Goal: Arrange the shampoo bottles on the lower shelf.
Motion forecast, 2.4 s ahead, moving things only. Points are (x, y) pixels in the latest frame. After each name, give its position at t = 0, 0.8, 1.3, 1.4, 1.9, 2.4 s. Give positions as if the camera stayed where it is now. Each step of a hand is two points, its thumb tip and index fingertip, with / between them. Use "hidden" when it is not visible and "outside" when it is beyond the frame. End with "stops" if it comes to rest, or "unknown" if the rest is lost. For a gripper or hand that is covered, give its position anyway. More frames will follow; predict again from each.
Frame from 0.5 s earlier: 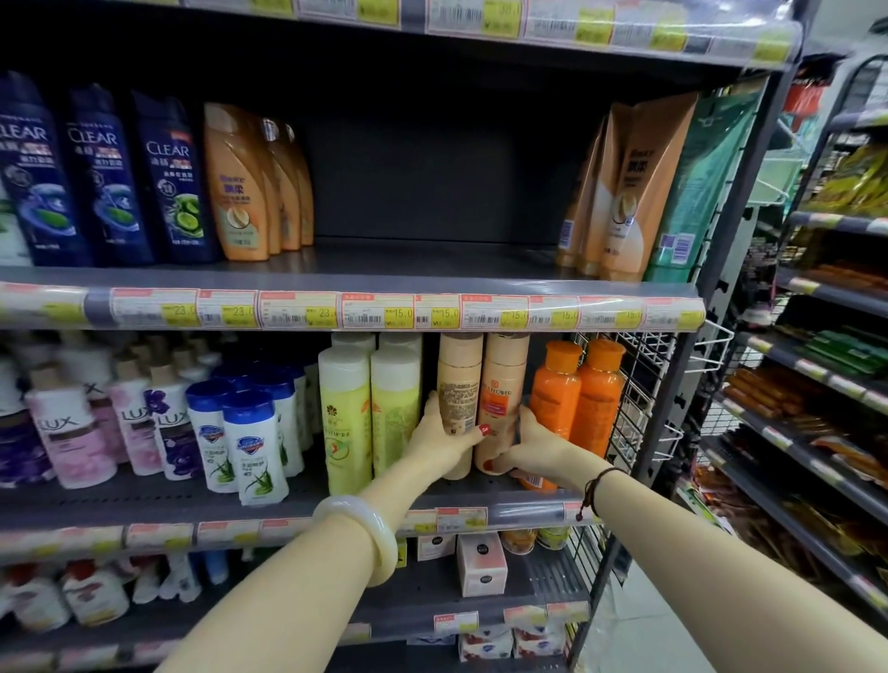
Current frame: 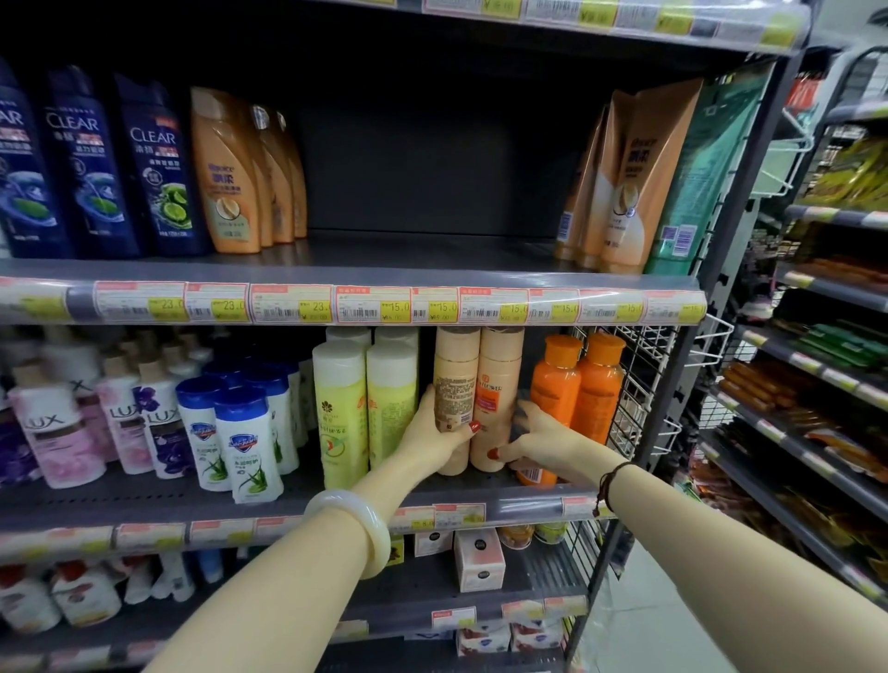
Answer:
left hand: (477, 430)/(451, 386) (468, 430)/(438, 385) (469, 430)/(448, 384) (469, 431)/(451, 386) (404, 441)/(398, 431) (348, 440)/(330, 404)
right hand: (495, 463)/(503, 408) (494, 454)/(499, 397) (489, 454)/(498, 395) (491, 454)/(496, 398) (456, 456)/(457, 428) (375, 450)/(406, 412)

